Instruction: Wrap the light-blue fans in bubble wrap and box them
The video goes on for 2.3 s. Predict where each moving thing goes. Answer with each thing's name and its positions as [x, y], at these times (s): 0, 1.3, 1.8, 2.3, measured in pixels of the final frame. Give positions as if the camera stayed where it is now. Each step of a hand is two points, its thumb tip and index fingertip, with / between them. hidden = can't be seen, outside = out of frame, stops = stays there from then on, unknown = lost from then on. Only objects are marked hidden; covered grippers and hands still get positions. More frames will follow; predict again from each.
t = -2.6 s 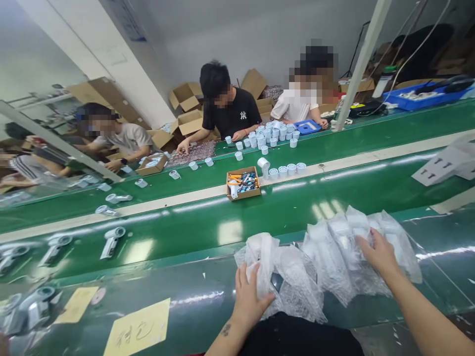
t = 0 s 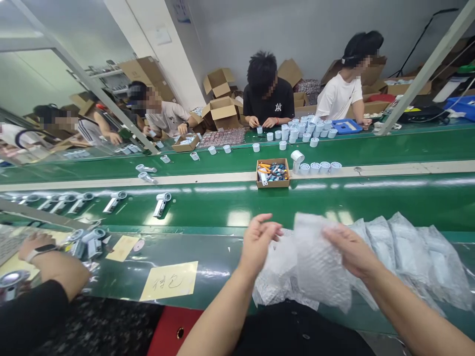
stack of bubble wrap bags: [321, 262] hidden [365, 295] [432, 309]
left hand: [276, 230]/[271, 220] [245, 232]/[245, 233] [325, 315]/[340, 303] [282, 252]/[280, 247]

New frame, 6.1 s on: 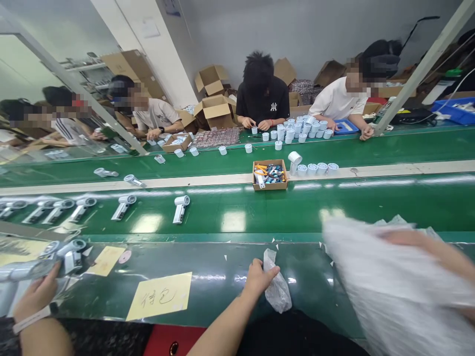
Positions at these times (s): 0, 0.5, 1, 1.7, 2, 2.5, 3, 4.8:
stack of bubble wrap bags: hidden hidden [329, 311] [376, 334] [361, 325] [352, 298] [301, 298] [288, 280]
light-blue handheld fan: hidden hidden hidden hidden hidden [207, 273] [207, 273] [215, 260]
left hand: [273, 270]/[263, 268] [267, 242]/[260, 234] [257, 280]/[263, 286] [311, 264]/[296, 248] [265, 239]/[271, 244] [254, 241]/[240, 251] [292, 284]/[285, 275] [221, 262]/[220, 269]

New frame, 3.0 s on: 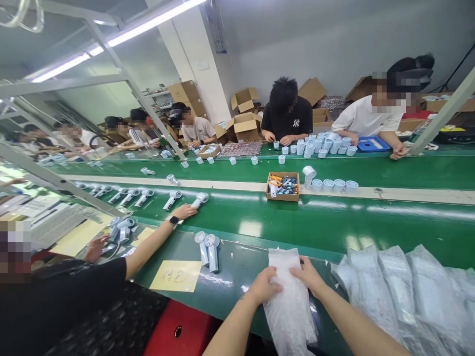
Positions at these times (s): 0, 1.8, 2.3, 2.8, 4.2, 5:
stack of bubble wrap bags: [289, 302] [273, 274] stops
light-blue handheld fan: [212, 251] [220, 250] [310, 269] [283, 316] outside [322, 270]
bubble wrap bag: hidden hidden [277, 278] [272, 268] outside [321, 272]
left hand: [287, 291]/[282, 282] [227, 255]/[225, 262] [272, 299]/[275, 303] [277, 283]/[279, 286] outside [211, 250]/[208, 252]
right hand: [289, 267]/[294, 256] [285, 271]/[288, 274] [320, 259]/[310, 260] [288, 308]/[285, 280] outside [329, 287]/[330, 274]

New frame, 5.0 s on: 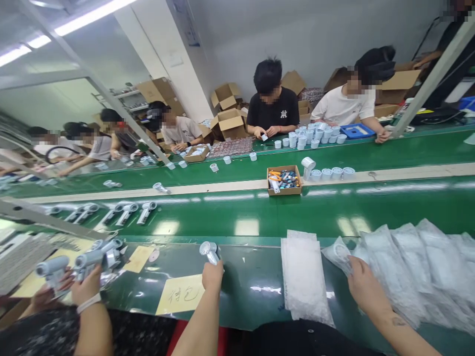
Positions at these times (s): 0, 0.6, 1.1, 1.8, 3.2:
light-blue handheld fan: [343, 257] [356, 265] [356, 265] [356, 265] [378, 257]
light-blue handheld fan: [211, 254] [339, 276] [344, 322] [352, 319] [356, 262]
bubble wrap bag: [343, 259] [359, 267] [359, 267] [359, 267] [382, 257]
bubble wrap bag: hidden [305, 270] [295, 266] [317, 256] [355, 268]
left hand: [223, 257]/[219, 260] [299, 315]/[304, 306] [308, 283]/[309, 289] [311, 298]/[321, 300] [343, 249]/[336, 241]
right hand: [349, 272]/[347, 258] [327, 265]/[332, 265] [342, 312]/[323, 297] [332, 288]/[335, 282] [361, 267]/[362, 247]

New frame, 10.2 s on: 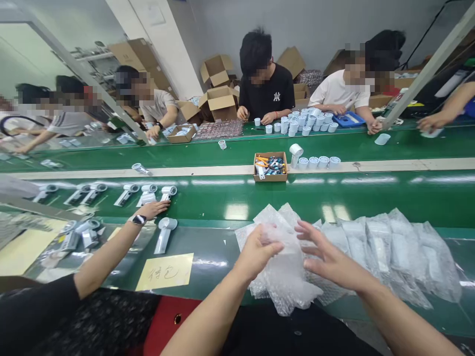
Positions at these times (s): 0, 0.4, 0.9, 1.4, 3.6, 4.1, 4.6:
loose bunch of bubble wrap bags: [284, 262] [268, 265] [272, 261] [263, 260] [266, 255] [270, 259] [267, 264]
left hand: [285, 245]/[278, 232] [238, 247]/[237, 250] unknown
right hand: [297, 263]/[289, 240] [292, 227]/[291, 231] [275, 219]/[277, 219] [276, 259]/[267, 257] unknown

